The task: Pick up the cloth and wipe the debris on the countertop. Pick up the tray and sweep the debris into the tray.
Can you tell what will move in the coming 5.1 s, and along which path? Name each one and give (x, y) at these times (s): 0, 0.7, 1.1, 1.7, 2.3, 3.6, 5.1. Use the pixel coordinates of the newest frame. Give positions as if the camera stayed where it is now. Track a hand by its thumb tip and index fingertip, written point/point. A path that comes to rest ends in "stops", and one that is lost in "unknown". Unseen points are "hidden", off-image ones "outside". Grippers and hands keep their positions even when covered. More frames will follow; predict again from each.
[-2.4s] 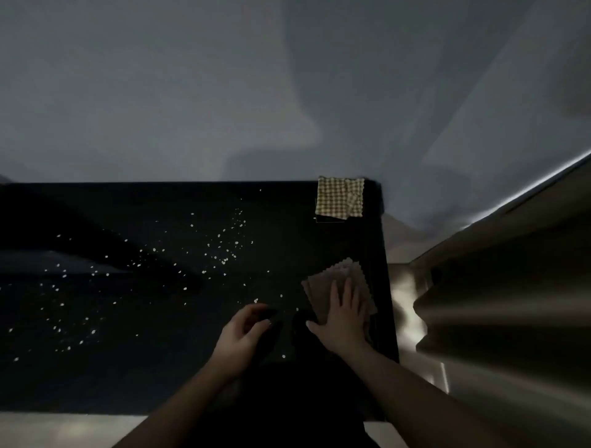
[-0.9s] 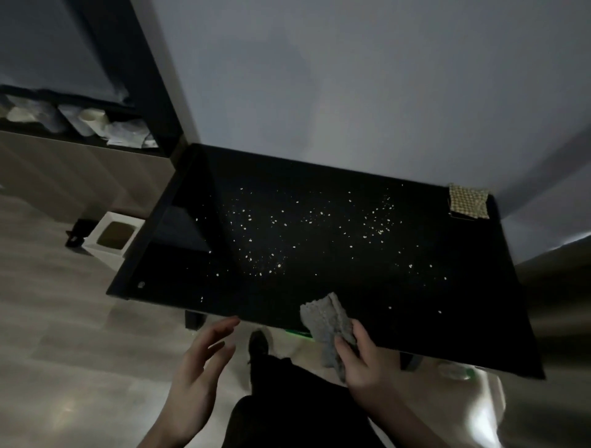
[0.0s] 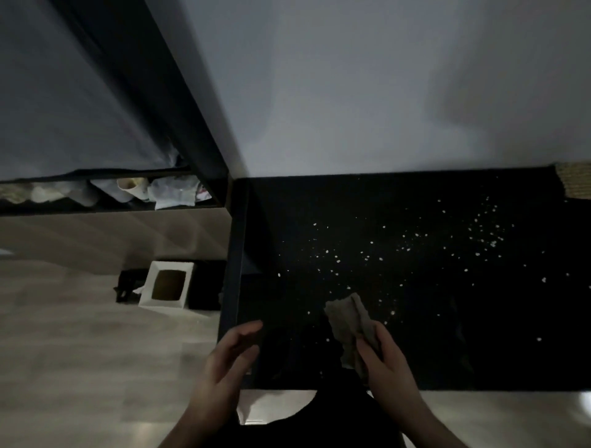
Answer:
grey cleaning cloth: (352, 328) (221, 321) (230, 275) (220, 256) (223, 255) (240, 348) (265, 351)
black square bin (tray): (207, 285) (207, 285) (207, 285) (213, 288) (229, 290) (143, 335) (152, 373)
left hand: (253, 349)/(264, 327) (155, 312)/(165, 306) (185, 293)/(186, 293) (199, 301)/(185, 296) (207, 301)/(199, 307) (92, 347)/(99, 349) (100, 389)/(102, 393)
right hand: (359, 339)/(349, 335) (229, 330)/(217, 320) (231, 286)/(226, 274) (212, 262)/(215, 247) (220, 267)/(215, 250) (244, 358)/(250, 343) (233, 358)/(258, 334)

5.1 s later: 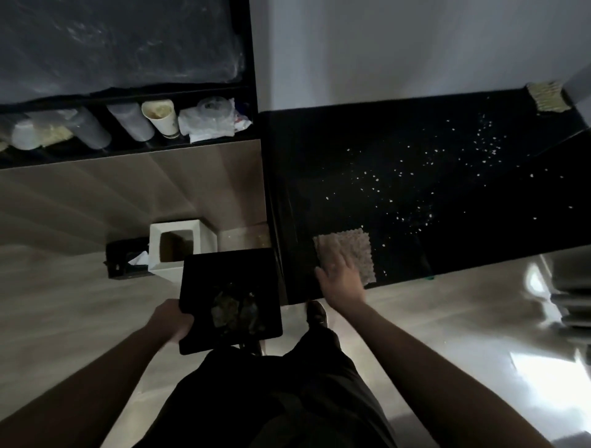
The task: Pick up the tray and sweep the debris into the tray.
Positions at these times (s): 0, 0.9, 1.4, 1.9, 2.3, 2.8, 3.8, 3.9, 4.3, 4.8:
grey cleaning cloth: (344, 256) (403, 235) (399, 244) (382, 271) (381, 308) (409, 202) (404, 215) (395, 190) (367, 179) (390, 283)
black square bin (tray): (231, 300) (260, 349) (296, 376) (339, 355) (364, 338) (376, 326) (386, 327) (387, 325) (391, 315) (396, 317)
left hand: (185, 321)/(188, 325) (232, 386)/(231, 389) (264, 403)/(266, 403) (309, 382)/(311, 381) (339, 369)/(337, 369) (359, 359)/(355, 360) (372, 359)/(365, 362) (372, 359)/(368, 361) (377, 352)/(378, 353) (389, 350)/(384, 354)
right hand: (317, 267)/(331, 245) (415, 243)/(409, 222) (392, 259)/(391, 232) (388, 288)/(373, 266) (394, 305)/(378, 288) (412, 210)/(400, 194) (417, 217)/(406, 200) (409, 193)/(398, 176) (369, 193)/(354, 179) (408, 289)/(383, 290)

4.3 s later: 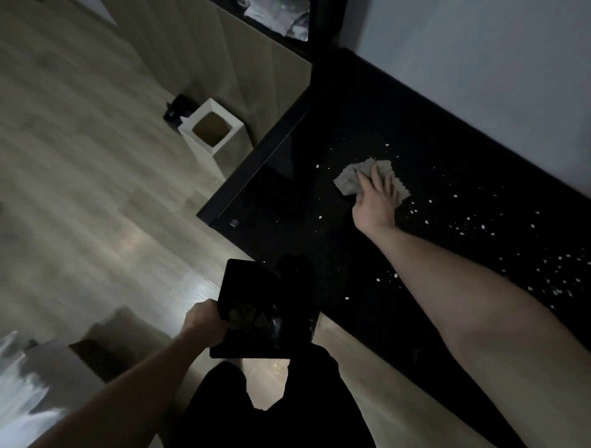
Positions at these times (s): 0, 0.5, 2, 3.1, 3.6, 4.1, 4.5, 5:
grey cleaning cloth: (371, 182) (285, 281) (276, 320) (328, 310) (414, 254) (430, 205) (328, 282) (339, 247)
black square bin (tray): (263, 310) (263, 315) (271, 320) (292, 331) (293, 330) (291, 327) (291, 331) (284, 326)
left hand: (218, 321)/(218, 322) (225, 328)/(221, 329) (229, 327)/(227, 327) (253, 333)/(249, 330) (251, 332)/(245, 330) (250, 333)/(249, 336) (250, 339)/(247, 338) (246, 335)/(239, 336)
right hand: (361, 197)/(360, 171) (295, 303)/(272, 280) (300, 328)/(275, 303) (323, 341)/(316, 305) (420, 278)/(425, 245) (412, 217)/(423, 194) (330, 303)/(320, 276) (358, 265)/(345, 232)

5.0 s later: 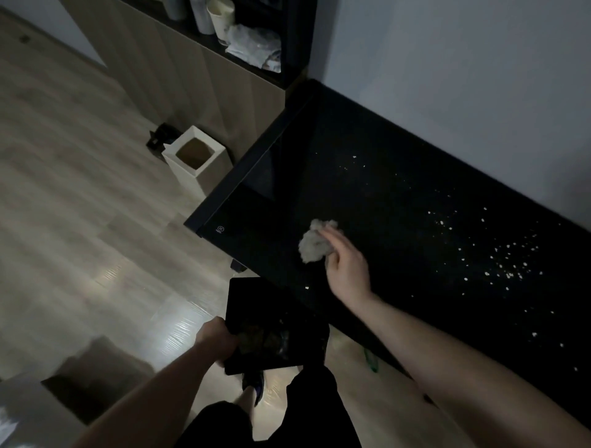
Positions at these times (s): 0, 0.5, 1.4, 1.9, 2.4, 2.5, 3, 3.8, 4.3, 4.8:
grey cleaning cloth: (317, 242) (364, 147) (292, 254) (342, 275) (431, 285) (404, 292) (345, 301) (384, 177) (306, 306) (423, 323)
black square bin (tray): (271, 325) (266, 314) (274, 323) (279, 343) (296, 353) (299, 356) (306, 358) (290, 337) (290, 350) (308, 373)
left hand: (233, 336)/(227, 338) (227, 328)/(228, 331) (233, 335)/(231, 337) (245, 346)/(235, 342) (255, 354)/(251, 353) (258, 357)/(255, 357) (263, 359)/(258, 358) (252, 339)/(251, 341) (255, 355)/(250, 354) (273, 373)/(263, 368)
right hand: (335, 257)/(321, 228) (375, 153)/(376, 136) (301, 275)/(283, 248) (356, 302)/(348, 266) (419, 306)/(425, 278) (399, 316)/(402, 284) (354, 323)/(350, 290) (374, 190)/(378, 169) (318, 324)/(300, 309) (438, 341)/(436, 313)

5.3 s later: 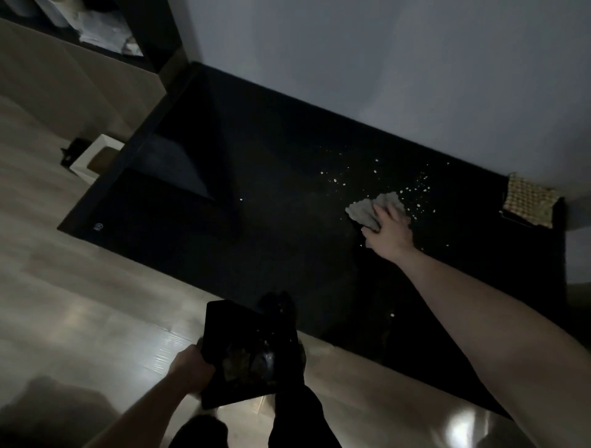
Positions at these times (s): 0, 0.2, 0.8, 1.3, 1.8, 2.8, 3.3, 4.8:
grey cleaning cloth: (376, 211) (376, 216) (272, 349) (419, 301) (320, 323) (428, 327) (316, 337) (284, 373)
black square bin (tray): (250, 354) (264, 357) (263, 368) (264, 377) (277, 377) (289, 381) (284, 380) (279, 377)
left hand: (207, 367)/(205, 367) (222, 369)/(221, 371) (226, 382)/(219, 378) (218, 386)/(218, 387) (236, 389)/(232, 387) (246, 386)/(244, 385) (246, 387)/(245, 387) (237, 392)/(237, 390)
right hand: (365, 227)/(374, 205) (358, 229)/(371, 205) (287, 365)/(264, 339) (426, 324)/(430, 293) (323, 346)/(312, 318) (419, 344)/(421, 315) (329, 355)/(315, 325) (302, 378)/(282, 354)

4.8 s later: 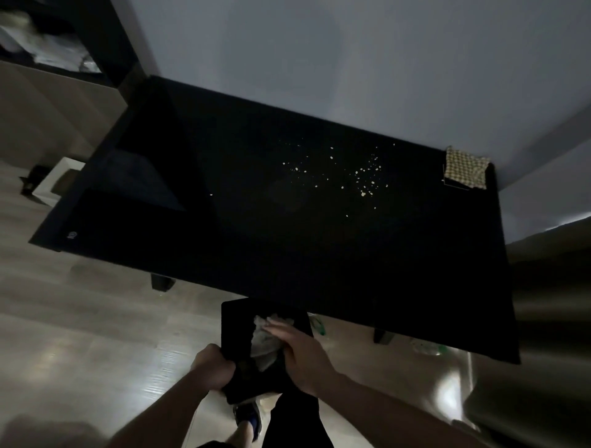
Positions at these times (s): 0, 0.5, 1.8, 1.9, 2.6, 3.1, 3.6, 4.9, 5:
grey cleaning cloth: (269, 340) (368, 207) (274, 268) (290, 229) (285, 166) (205, 221) (250, 326) (207, 273) (231, 306)
black square bin (tray): (266, 350) (262, 344) (249, 335) (248, 334) (242, 325) (240, 329) (241, 342) (232, 337) (235, 338)
left hand: (227, 368)/(227, 368) (219, 363)/(220, 367) (210, 356)/(209, 360) (209, 355)/(209, 360) (203, 351)/(206, 358) (202, 356)/(203, 361) (204, 368)/(201, 367) (191, 365)/(193, 368) (195, 365)/(196, 368)
right hand: (285, 341)/(265, 324) (378, 216)/(375, 196) (292, 278)/(274, 251) (305, 241)/(292, 214) (276, 175)/(277, 157) (215, 237)/(194, 222) (272, 324)/(238, 317) (222, 285)/(194, 271) (248, 314)/(218, 306)

